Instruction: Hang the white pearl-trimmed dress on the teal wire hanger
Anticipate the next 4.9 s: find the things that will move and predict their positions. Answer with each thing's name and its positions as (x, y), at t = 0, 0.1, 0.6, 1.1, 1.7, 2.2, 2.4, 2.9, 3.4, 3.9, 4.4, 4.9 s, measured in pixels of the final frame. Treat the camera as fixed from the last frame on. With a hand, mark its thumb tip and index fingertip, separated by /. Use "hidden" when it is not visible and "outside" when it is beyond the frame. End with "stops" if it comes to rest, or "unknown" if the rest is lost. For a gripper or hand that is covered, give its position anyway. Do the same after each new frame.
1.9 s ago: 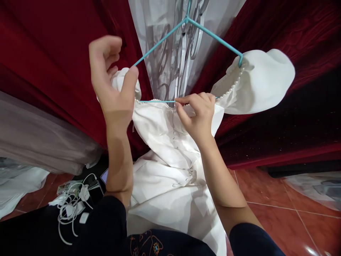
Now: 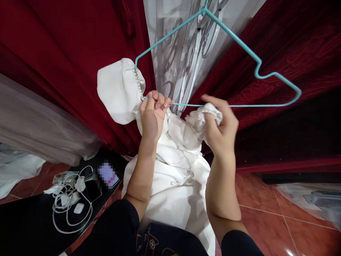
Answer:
white pearl-trimmed dress: (176, 165) (176, 163) (175, 162) (173, 164) (177, 166) (181, 165) (179, 164) (177, 163) (175, 164) (179, 165) (174, 166) (169, 166)
teal wire hanger: (194, 65) (195, 65) (198, 62) (196, 64) (194, 64) (194, 66) (189, 64) (187, 63) (183, 64) (184, 63) (189, 67) (194, 63)
left hand: (152, 87)/(157, 100) (155, 90)/(160, 101) (149, 85)/(135, 56) (119, 101)/(122, 100) (155, 93)/(157, 103) (155, 89)/(155, 101) (152, 88)/(153, 101) (147, 85)/(149, 99) (142, 79)/(146, 95) (146, 82)/(149, 98) (152, 89)/(156, 101) (108, 105)/(100, 94)
right hand: (206, 113)/(203, 103) (202, 106)/(200, 110) (204, 104)/(204, 109) (201, 102)/(201, 108) (223, 114)/(231, 104) (308, 68)/(323, 65) (275, 75)/(276, 76) (257, 104)/(263, 99) (261, 111)/(267, 105) (240, 67)/(254, 63) (186, 109)/(180, 103) (190, 102)/(187, 106)

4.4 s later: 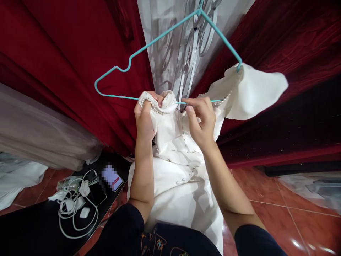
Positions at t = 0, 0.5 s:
teal wire hanger: (188, 65) (193, 61)
left hand: (152, 89)/(156, 101) (108, 107)/(100, 97)
right hand: (186, 107)/(180, 102) (191, 100)/(187, 103)

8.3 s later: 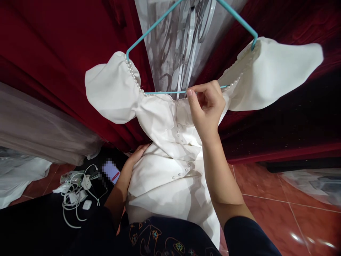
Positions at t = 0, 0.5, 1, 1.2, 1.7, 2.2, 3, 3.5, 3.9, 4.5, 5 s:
teal wire hanger: (192, 48) (193, 46) (192, 49) (194, 49) (190, 50) (189, 49) (189, 48) (193, 47) (194, 48) (194, 49) (184, 49)
left hand: (149, 144)/(151, 144) (147, 148)/(147, 151) (151, 91)/(121, 58) (126, 67)/(124, 57) (124, 95)/(128, 93) (138, 85)/(147, 97) (132, 81)/(148, 93) (113, 99)/(114, 96) (106, 45)/(103, 37) (155, 81)/(170, 83) (148, 78)/(156, 96)
right hand: (190, 91)/(188, 97) (190, 91)/(188, 97) (189, 92)/(187, 97) (192, 91)/(189, 96) (187, 91)/(184, 96) (224, 83)/(222, 71) (224, 103)/(220, 93) (202, 95)/(194, 89) (200, 97)/(193, 91) (201, 99)/(193, 88) (287, 78)/(302, 75)

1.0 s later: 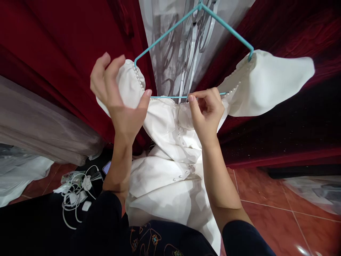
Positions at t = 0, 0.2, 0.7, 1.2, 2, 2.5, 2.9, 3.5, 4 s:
white pearl-trimmed dress: (173, 162) (175, 161) (175, 162) (180, 159) (178, 162) (174, 162) (173, 161) (179, 160) (180, 160)
teal wire hanger: (194, 58) (196, 58) (192, 58) (191, 58) (191, 57) (195, 56) (195, 57) (196, 58) (187, 58)
left hand: (155, 95)/(129, 65) (132, 73)/(131, 63) (129, 98)/(133, 96) (143, 90)/(151, 101) (138, 85)/(151, 97) (118, 101)/(119, 99) (115, 52)/(113, 46) (159, 86)/(173, 88) (152, 83)/(159, 99)
right hand: (191, 96)/(189, 101) (193, 96)/(190, 101) (189, 96)/(186, 100) (223, 89)/(222, 78) (223, 108)/(220, 98) (203, 100)/(195, 94) (201, 102)/(194, 96) (201, 103)/(194, 93) (283, 86)/(297, 84)

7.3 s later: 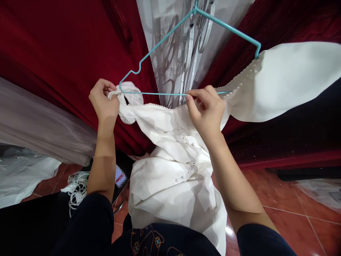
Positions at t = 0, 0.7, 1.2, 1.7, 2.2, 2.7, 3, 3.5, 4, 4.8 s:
teal wire hanger: (194, 58) (191, 59) (189, 60) (187, 60) (185, 60) (194, 59) (193, 58) (196, 60) (196, 58) (190, 60)
left hand: (114, 97)/(117, 90) (160, 104)/(170, 95) (159, 103)/(167, 98) (157, 103)/(165, 102) (154, 103)/(161, 102) (161, 105)/(170, 102) (143, 113)/(135, 110) (107, 57)/(92, 62) (112, 63)/(102, 70) (174, 97)/(187, 100)
right hand: (187, 95)/(184, 97) (186, 98)/(182, 97) (251, 75)/(263, 53) (291, 59)/(288, 60) (274, 96)/(283, 91) (210, 107)/(205, 102) (204, 99)/(202, 102) (203, 99)/(202, 103) (202, 99)/(202, 102) (213, 109)/(214, 111)

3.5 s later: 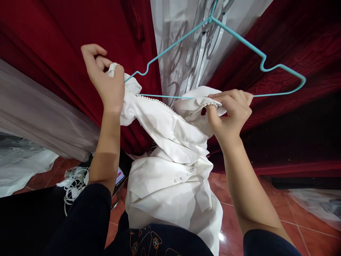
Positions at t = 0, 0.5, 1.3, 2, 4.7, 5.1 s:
teal wire hanger: (206, 64) (206, 62) (200, 64) (196, 64) (199, 63) (200, 60)
left hand: (118, 54)/(103, 58) (122, 60)/(112, 66) (181, 98)/(193, 102) (179, 100)/(192, 103) unknown
right hand: (209, 102)/(208, 106) (209, 102)/(208, 105) (218, 112)/(219, 114) (264, 60)/(269, 50) (192, 106)/(187, 100) (192, 105)/(187, 99)

